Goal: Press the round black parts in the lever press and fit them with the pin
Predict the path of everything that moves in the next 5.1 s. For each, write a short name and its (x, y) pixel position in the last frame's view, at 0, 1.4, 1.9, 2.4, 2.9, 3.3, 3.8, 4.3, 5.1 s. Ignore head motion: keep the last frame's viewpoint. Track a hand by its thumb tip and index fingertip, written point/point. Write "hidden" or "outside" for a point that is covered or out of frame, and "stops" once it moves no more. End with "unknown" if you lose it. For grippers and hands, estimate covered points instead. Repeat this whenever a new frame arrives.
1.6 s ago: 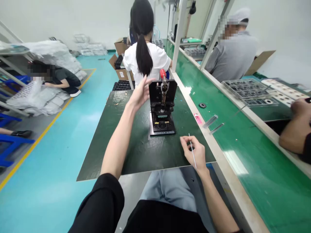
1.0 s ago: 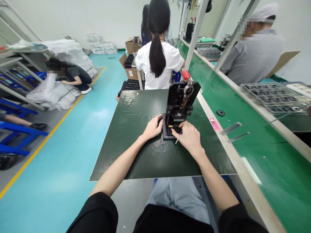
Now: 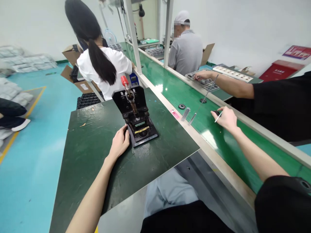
thin metal pin: hidden (286, 174) (178, 150) (177, 141) (171, 126) (154, 113) (150, 113) (166, 126) (162, 131)
round black part: (182, 106) (248, 147) (156, 146) (151, 143) stops
left hand: (105, 131)/(104, 125) (124, 143)/(128, 145) (131, 142)/(135, 138) (134, 148)/(137, 145) (144, 155)/(141, 145) (147, 161)/(145, 154) (144, 162)/(138, 144) (142, 159)/(136, 145) (141, 157)/(135, 144)

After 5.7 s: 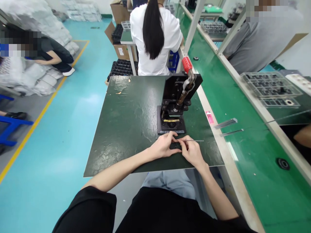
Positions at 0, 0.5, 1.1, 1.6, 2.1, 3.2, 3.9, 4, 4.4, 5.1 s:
thin metal pin: (192, 140) (196, 137) (194, 138) (185, 138) (209, 154) (209, 142) (188, 138) (189, 139) (194, 138) (212, 153)
round black part: (175, 146) (176, 146) (176, 145) (175, 145) (177, 145) (176, 144) (176, 145) (177, 145) (177, 145) (170, 125)
left hand: (159, 153)/(155, 137) (159, 152)/(154, 137) (159, 152)/(154, 138) (157, 151)/(153, 137) (161, 152)/(154, 137) (158, 148)/(156, 136) (156, 151)/(154, 138) (156, 151)/(153, 137) (156, 150)/(152, 136) (149, 127)/(141, 117)
right hand: (158, 140)/(157, 143) (160, 139)/(160, 142) (159, 140)/(159, 143) (158, 140)/(156, 144) (177, 139)/(173, 134) (176, 140)/(171, 141) (160, 140)/(158, 143) (159, 140)/(158, 143) (165, 138)/(164, 141) (183, 144)/(181, 141)

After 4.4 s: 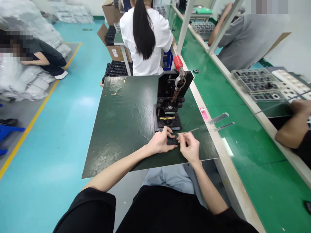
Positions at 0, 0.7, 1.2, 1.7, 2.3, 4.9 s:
thin metal pin: (188, 132) (205, 146) (205, 146) (203, 142) (203, 146) hidden
red-handled press lever: (178, 62) (178, 62) (178, 62) (178, 65) (173, 109) (179, 64)
round black part: (173, 141) (165, 122) (166, 122) (168, 121) hidden (206, 96)
left hand: (153, 147)/(149, 134) (145, 125)/(137, 115) (142, 121)/(136, 115) (153, 47)/(147, 51) (163, 111)/(159, 108) (126, 107)/(124, 107)
right hand: (160, 134)/(160, 137) (178, 139)/(177, 137) (178, 139)/(176, 137) (178, 139)/(174, 134) (178, 139)/(175, 134) (180, 93)/(181, 89)

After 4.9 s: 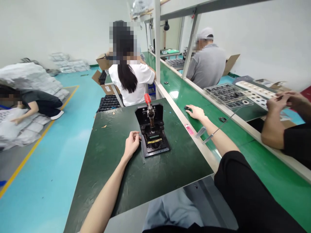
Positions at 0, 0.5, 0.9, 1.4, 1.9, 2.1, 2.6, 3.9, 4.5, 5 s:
thin metal pin: hidden hidden hidden (185, 146) (162, 134) (164, 135) (164, 133) (180, 148) (176, 151) (169, 152)
round black part: hidden (224, 133) (174, 164) (162, 163) (165, 162) stops
left hand: (116, 134)/(115, 133) (132, 149)/(134, 150) (155, 166)/(158, 163) (143, 161)/(148, 159) (155, 174)/(150, 162) (154, 174)/(150, 161) (151, 172)/(149, 159) (151, 173)/(148, 157) stops
right hand: (164, 111)/(164, 107) (206, 134)/(204, 136) (164, 171)/(160, 171) (169, 143)/(161, 139) (140, 139)/(137, 141) (137, 140)/(135, 142) (136, 139)/(136, 142) (148, 157)/(149, 161) (148, 159)/(148, 163) (147, 159)/(146, 163)

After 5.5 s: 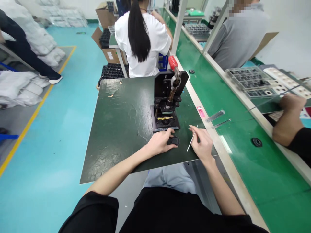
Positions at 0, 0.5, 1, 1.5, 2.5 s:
thin metal pin: (192, 138) (185, 141) (197, 144) (190, 135) (180, 136)
left hand: (154, 148)/(150, 134) (160, 146)/(162, 149) (158, 146)/(160, 142) (152, 147)/(153, 134) (151, 146)/(153, 133)
right hand: (172, 132)/(165, 126) (170, 137)/(166, 127) (168, 142)/(163, 143) (159, 135)/(156, 138) (155, 136)/(152, 140)

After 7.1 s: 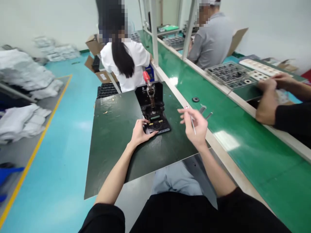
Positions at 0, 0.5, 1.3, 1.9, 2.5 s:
thin metal pin: (191, 121) (153, 66) (163, 119) (150, 65) (159, 124)
red-handled press lever: (146, 77) (149, 76) (157, 105) (149, 75) (146, 77)
left hand: (133, 131)/(125, 123) (134, 133)/(122, 117) stops
right hand: (163, 114)/(158, 111) (114, 66)/(119, 71) (133, 115)/(131, 120) (113, 49)/(120, 62) (129, 127)/(132, 120)

